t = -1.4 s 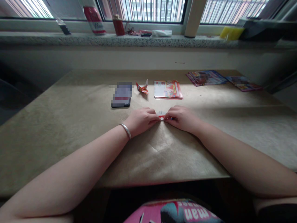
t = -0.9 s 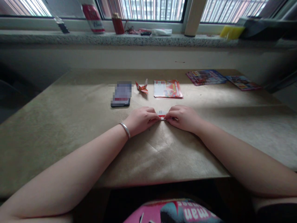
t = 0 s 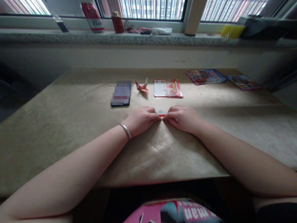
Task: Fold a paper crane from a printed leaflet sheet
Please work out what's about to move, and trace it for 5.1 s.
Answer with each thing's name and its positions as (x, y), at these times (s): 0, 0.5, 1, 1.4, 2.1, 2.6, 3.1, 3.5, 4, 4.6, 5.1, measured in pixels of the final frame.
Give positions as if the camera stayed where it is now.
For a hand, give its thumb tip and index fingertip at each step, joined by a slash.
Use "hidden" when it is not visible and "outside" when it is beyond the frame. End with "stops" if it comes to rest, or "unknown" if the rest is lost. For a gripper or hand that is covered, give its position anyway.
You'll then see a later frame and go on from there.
left hand: (158, 119)/(160, 120) (158, 119)/(161, 120) (158, 122)/(161, 120) (155, 123)/(158, 121) (150, 122)/(153, 123) (156, 123)/(162, 120) (159, 124)/(158, 120) (164, 126)/(161, 120) (161, 128)/(162, 121) (156, 119)/(161, 120) (159, 120)/(157, 121)
right hand: (168, 119)/(164, 120) (168, 119)/(164, 120) (169, 119)/(165, 121) (171, 120)/(168, 122) (175, 119)/(171, 122) (174, 116)/(166, 117) (171, 120)/(164, 123) (167, 119)/(163, 118) (167, 123)/(164, 122) (166, 121)/(165, 122) (166, 121)/(166, 121)

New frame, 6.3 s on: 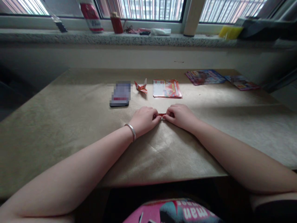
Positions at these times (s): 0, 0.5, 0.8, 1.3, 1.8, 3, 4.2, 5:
left hand: (161, 117)/(156, 120) (160, 117)/(155, 120) (160, 117)/(154, 120) (159, 117)/(155, 117) (159, 118)/(161, 119) (158, 122)/(161, 120) (153, 123)/(151, 123) (155, 122)/(159, 119)
right hand: (164, 116)/(169, 118) (164, 116)/(169, 118) (164, 116)/(168, 118) (165, 116)/(168, 118) (165, 116)/(168, 118) (169, 118)/(168, 120) (174, 119)/(171, 122) (168, 121)/(165, 118)

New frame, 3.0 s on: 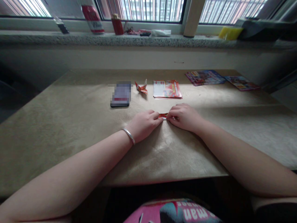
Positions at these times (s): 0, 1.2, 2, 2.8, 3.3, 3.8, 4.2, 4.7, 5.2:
left hand: (158, 122)/(161, 121) (153, 123)/(151, 123) (155, 122)/(159, 119) (161, 119)/(161, 119) (157, 113)/(158, 113) (158, 113)/(161, 114) (160, 116)/(159, 115) (160, 116)/(159, 116) (161, 117)/(159, 118)
right hand: (169, 119)/(168, 120) (174, 119)/(171, 122) (168, 121)/(165, 119) (165, 119)/(165, 119) (166, 114)/(164, 116) (165, 113)/(164, 113) (164, 114)/(164, 114) (164, 116)/(165, 116) (167, 117)/(167, 118)

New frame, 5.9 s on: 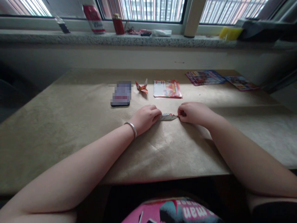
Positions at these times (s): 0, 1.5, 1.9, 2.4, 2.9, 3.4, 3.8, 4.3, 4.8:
left hand: (159, 116)/(160, 117) (144, 116)/(144, 117) (156, 117)/(159, 116) (158, 117)/(159, 117) (157, 114)/(157, 115) (158, 116)/(156, 116) (158, 116)/(157, 117) (157, 119)/(159, 119) (155, 119)/(157, 120)
right hand: (181, 116)/(181, 117) (168, 116)/(168, 117) (166, 116)/(166, 116) (168, 112)/(167, 111) (165, 114)/(164, 115) (164, 115)/(163, 115) (162, 116)/(164, 117) (163, 119)/(164, 120) (164, 118)/(162, 119)

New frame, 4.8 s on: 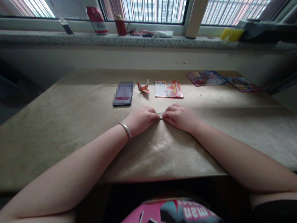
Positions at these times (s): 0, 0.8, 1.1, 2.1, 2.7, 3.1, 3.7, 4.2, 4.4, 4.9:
red and white partly folded leaflet sheet: (161, 115) (162, 115) (162, 115) (163, 115) (165, 113) (166, 113) (167, 114) (164, 118) stops
left hand: (157, 119)/(159, 120) (158, 117)/(160, 118) (157, 118)/(160, 119) (150, 117)/(151, 118) (158, 121)/(163, 119) (158, 121)/(162, 120) (159, 117)/(163, 117) (158, 119)/(164, 116) (159, 119)/(164, 116) (159, 119)/(162, 118)
right hand: (165, 118)/(164, 119) (167, 115)/(165, 117) (167, 117)/(166, 118) (168, 118)/(165, 118) (172, 115)/(170, 116) (180, 111)/(177, 113) (174, 112)/(171, 112) (171, 116)/(167, 116) (169, 118)/(164, 117) (168, 119)/(166, 119)

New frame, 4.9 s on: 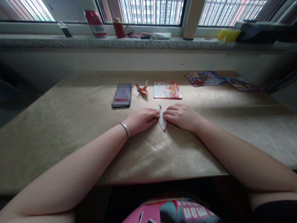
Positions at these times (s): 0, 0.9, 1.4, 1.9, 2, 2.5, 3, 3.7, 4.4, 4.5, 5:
left hand: (158, 120)/(161, 119) (159, 120)/(160, 120) (161, 120)/(158, 119) (161, 119)/(158, 119) (160, 118)/(159, 119) (160, 116)/(158, 119) (161, 116)/(157, 118) (160, 115)/(159, 114) (161, 115)/(158, 115) (161, 115)/(158, 115) (162, 116)/(160, 110)
right hand: (166, 120)/(164, 120) (168, 118)/(166, 119) (168, 118)/(167, 119) (166, 119)/(164, 119) (166, 118)/(164, 119) (164, 117)/(166, 119) (164, 114)/(167, 116) stops

